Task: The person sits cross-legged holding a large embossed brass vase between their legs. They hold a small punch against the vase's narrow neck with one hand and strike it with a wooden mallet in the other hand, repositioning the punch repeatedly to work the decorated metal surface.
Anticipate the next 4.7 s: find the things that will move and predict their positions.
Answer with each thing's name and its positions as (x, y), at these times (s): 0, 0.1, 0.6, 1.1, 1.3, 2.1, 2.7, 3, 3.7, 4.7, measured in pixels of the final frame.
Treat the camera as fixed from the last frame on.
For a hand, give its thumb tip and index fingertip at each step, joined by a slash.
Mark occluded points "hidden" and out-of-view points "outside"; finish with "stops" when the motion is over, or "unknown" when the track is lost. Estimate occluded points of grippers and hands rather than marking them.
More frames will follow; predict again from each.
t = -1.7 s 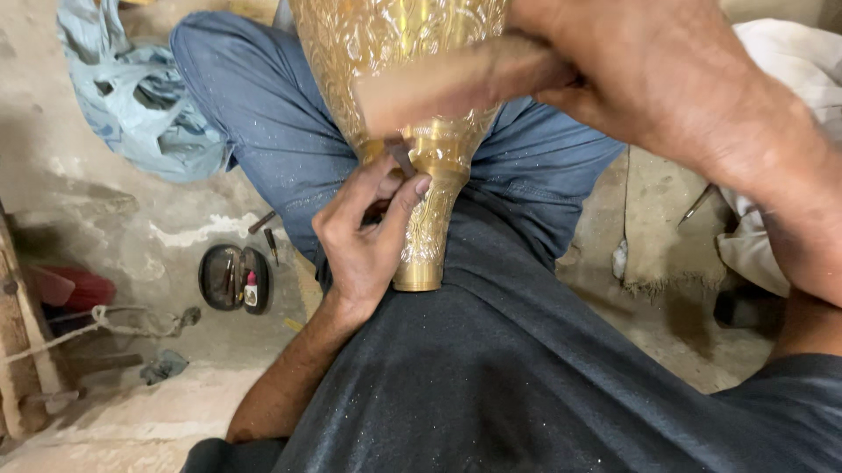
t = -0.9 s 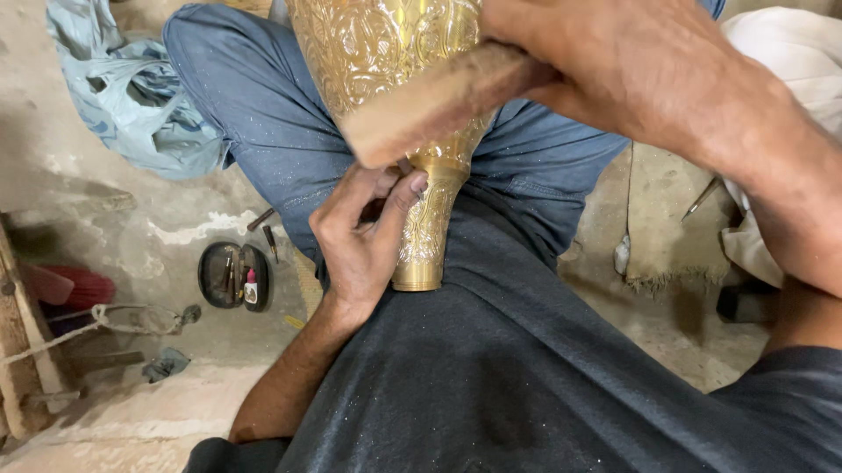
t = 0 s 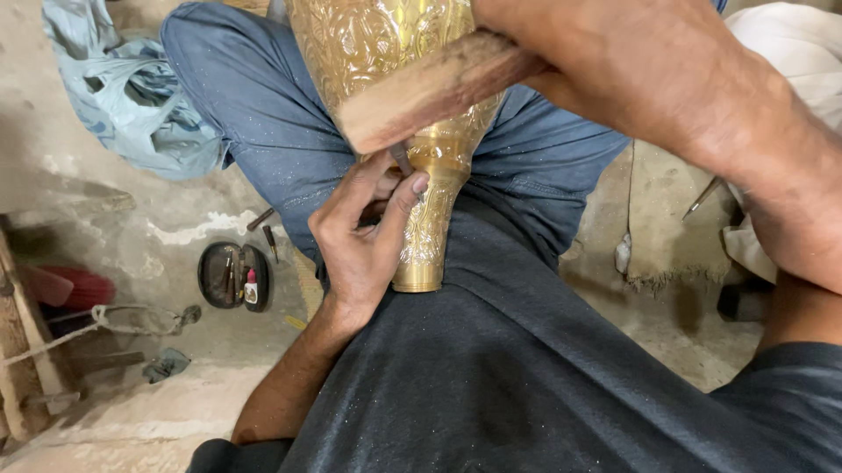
wooden block mallet: (447, 88) (442, 28) (440, 79) (453, 93) (439, 78) (444, 45) (451, 82) (555, 16) (462, 91) (476, 74)
right hand: (509, 66)/(516, 32) (506, 69)/(529, 34) (519, 84)/(517, 38) (505, 80)/(510, 43) (516, 81)/(516, 33) (525, 80)/(542, 52) (528, 76)/(514, 28) (510, 36)/(516, 26) (523, 92)/(503, 40) (527, 83)/(509, 16)

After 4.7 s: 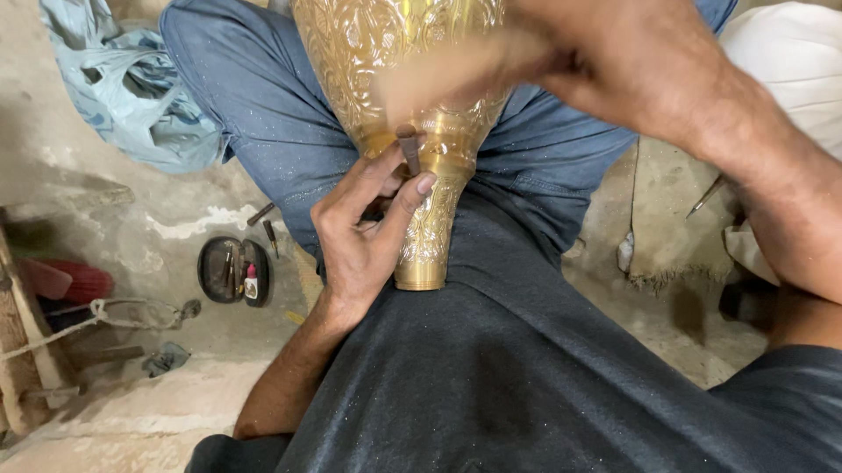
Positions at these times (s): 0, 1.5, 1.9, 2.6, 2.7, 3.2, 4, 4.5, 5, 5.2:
small metal punch: (410, 151) (417, 150) (419, 154) (423, 160) (424, 150) (429, 151) (427, 157) (405, 151) (418, 132) (431, 148)
wooden block mallet: (480, 68) (546, 23) (488, 82) (493, 98) (554, 31) (565, 33) (506, 104) (512, 97) (521, 107) (521, 109)
left hand: (427, 181)/(402, 142) (431, 182)/(413, 141) (433, 185)/(412, 146) (436, 187)/(419, 148) (435, 187)/(420, 144) (437, 187)/(425, 145) (434, 185)/(424, 144) (417, 174)/(416, 145) (420, 176)/(416, 138) (434, 187)/(429, 144)
right hand: (532, 78)/(515, 9) (523, 59)/(538, 55) (538, 90)/(536, 62) (552, 99)/(551, 66) (538, 89)/(564, 70) (545, 93)/(565, 85) (563, 105)/(567, 74) (549, 104)/(560, 85) (539, 149)/(561, 119) (539, 145)/(556, 114)

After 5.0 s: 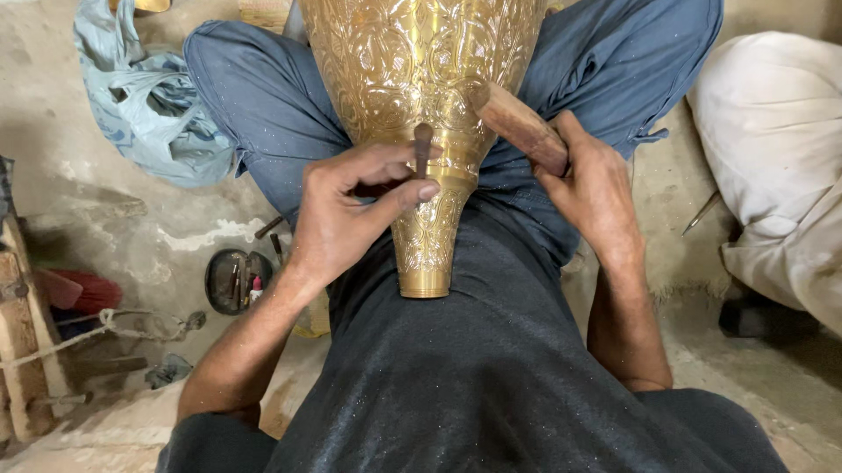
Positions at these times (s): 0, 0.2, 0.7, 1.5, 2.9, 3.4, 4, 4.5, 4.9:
small metal punch: (422, 150) (435, 165) (438, 167) (444, 171) (450, 172) (452, 173) (453, 176) stops
wooden block mallet: (521, 127) (521, 129) (517, 125) (529, 131) (592, 94) (588, 92) (540, 149) (558, 145) (537, 158)
left hand: (424, 191)/(420, 155) (437, 202)/(433, 160) (432, 210)/(433, 173) (437, 211)/(440, 173) (441, 209)/(445, 176) (440, 210)/(442, 171) (438, 213)/(443, 178) (439, 212)/(447, 174) (441, 213)/(451, 178)
right hand: (539, 167)/(559, 139) (538, 163)/(554, 134) (539, 156)/(548, 112) (550, 142)/(560, 115) (551, 155)/(561, 159) (551, 149)/(564, 156) (560, 164)/(568, 132) (561, 167)/(579, 131) (567, 175)/(581, 156)

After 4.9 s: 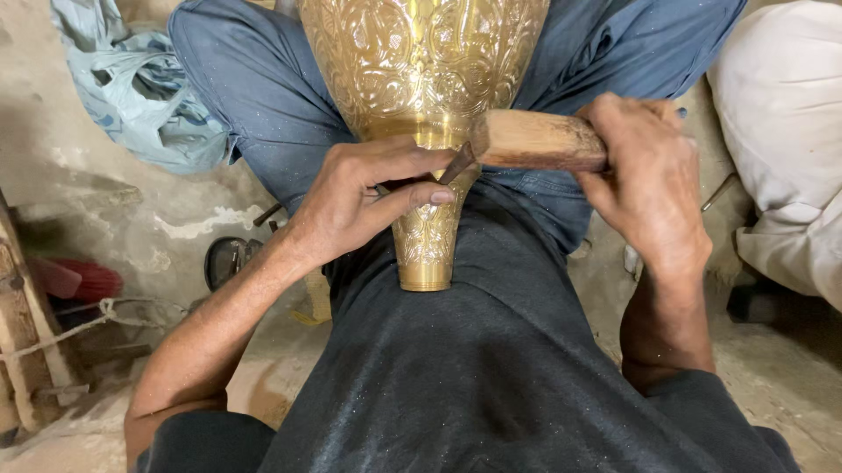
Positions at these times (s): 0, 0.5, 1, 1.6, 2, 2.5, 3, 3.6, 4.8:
small metal punch: (457, 166) (455, 169) (461, 169) (467, 169) (397, 130) (449, 149) (453, 143) (449, 142) (445, 144)
wooden block mallet: (543, 141) (546, 151) (562, 146) (619, 108) (603, 98) (540, 86) (550, 117) (675, 53) (662, 50)
left hand: (444, 200)/(453, 163) (438, 199)/(450, 154) (439, 201)/(454, 156) (439, 201)/(455, 161) (416, 162)/(414, 146) (444, 185)/(444, 149) (442, 184)/(446, 144) (438, 184)/(441, 144) (434, 184)/(438, 141)
right hand: (575, 158)/(590, 138) (585, 165)/(592, 135) (593, 162)/(606, 126) (581, 150)/(608, 143) (583, 128)/(611, 114) (578, 114)/(584, 69) (577, 117)/(587, 90) (591, 109)/(608, 94) (602, 91)/(595, 94)

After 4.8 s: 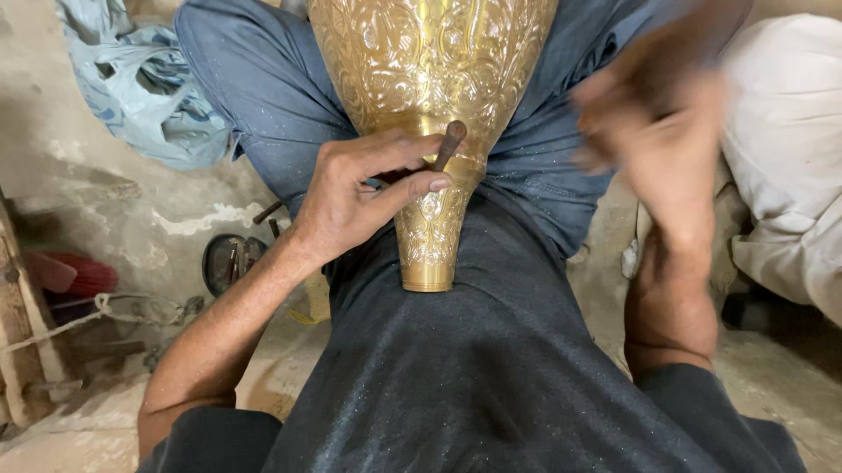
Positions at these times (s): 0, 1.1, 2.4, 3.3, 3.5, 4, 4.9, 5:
embossed brass vase: (430, 89) (430, 89) (430, 89) (430, 78) (438, 69) stops
small metal punch: (449, 146) (453, 151) (458, 158) (476, 204) (413, 107) (473, 98) (481, 113) (485, 104)
wooden block mallet: (664, 59) (603, 71) (545, 133) (512, 117) (523, 110) (560, 68) (577, 77) (676, 28)
left hand: (437, 185)/(441, 142) (440, 189)/(445, 146) (440, 188)/(445, 150) (493, 207)/(495, 191) (432, 143)/(423, 106) (471, 141)/(466, 95) (475, 150)/(475, 101) (475, 149)/(473, 102)
right hand: (604, 98)/(597, 101) (574, 134)/(591, 122) (587, 153)/(609, 122) (486, 171)/(502, 126) (497, 161)/(519, 131) (554, 119)/(582, 71) (616, 100)/(638, 71) (609, 77)/(650, 54)

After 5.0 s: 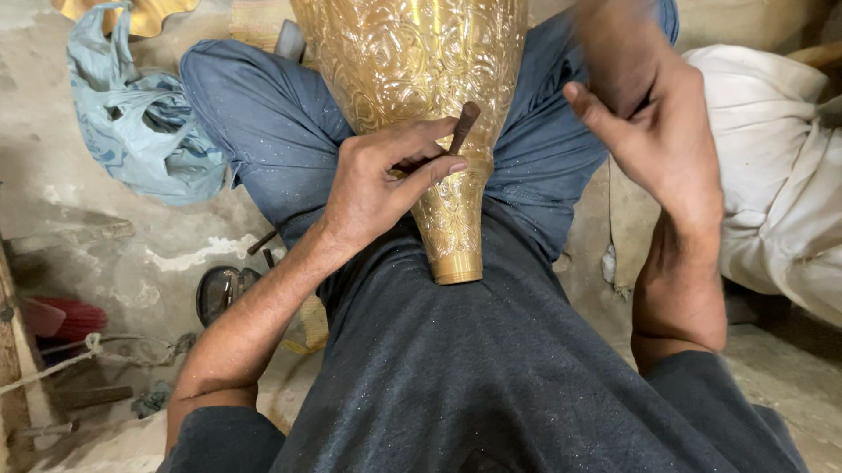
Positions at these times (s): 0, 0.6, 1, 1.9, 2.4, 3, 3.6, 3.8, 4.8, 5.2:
small metal punch: (463, 127) (462, 130) (459, 129) (456, 134) (451, 139) (438, 125) (442, 124) (443, 126) (449, 137) (453, 130)
wooden block mallet: (618, 55) (532, 100) (635, 61) (621, 71) (541, 109) (523, 94) (595, 56) (573, 54) (526, 107) (603, 73)
left hand: (457, 167)/(453, 126) (456, 167)/(450, 127) (453, 168)/(449, 125) (450, 170)/(446, 126) (442, 173)/(440, 130) (438, 161)/(427, 120) (441, 162)/(431, 121) (441, 160)/(434, 121) (447, 164)/(443, 121) (449, 166)/(445, 121)
right hand: (569, 98)/(600, 77) (570, 125)/(590, 96) (578, 88)/(607, 95) (564, 116)/(597, 102) (556, 131)/(574, 106) (561, 118)/(568, 72) (565, 98)/(586, 81) (571, 88)/(599, 73) (572, 127)/(594, 100) (565, 121)/(587, 102)

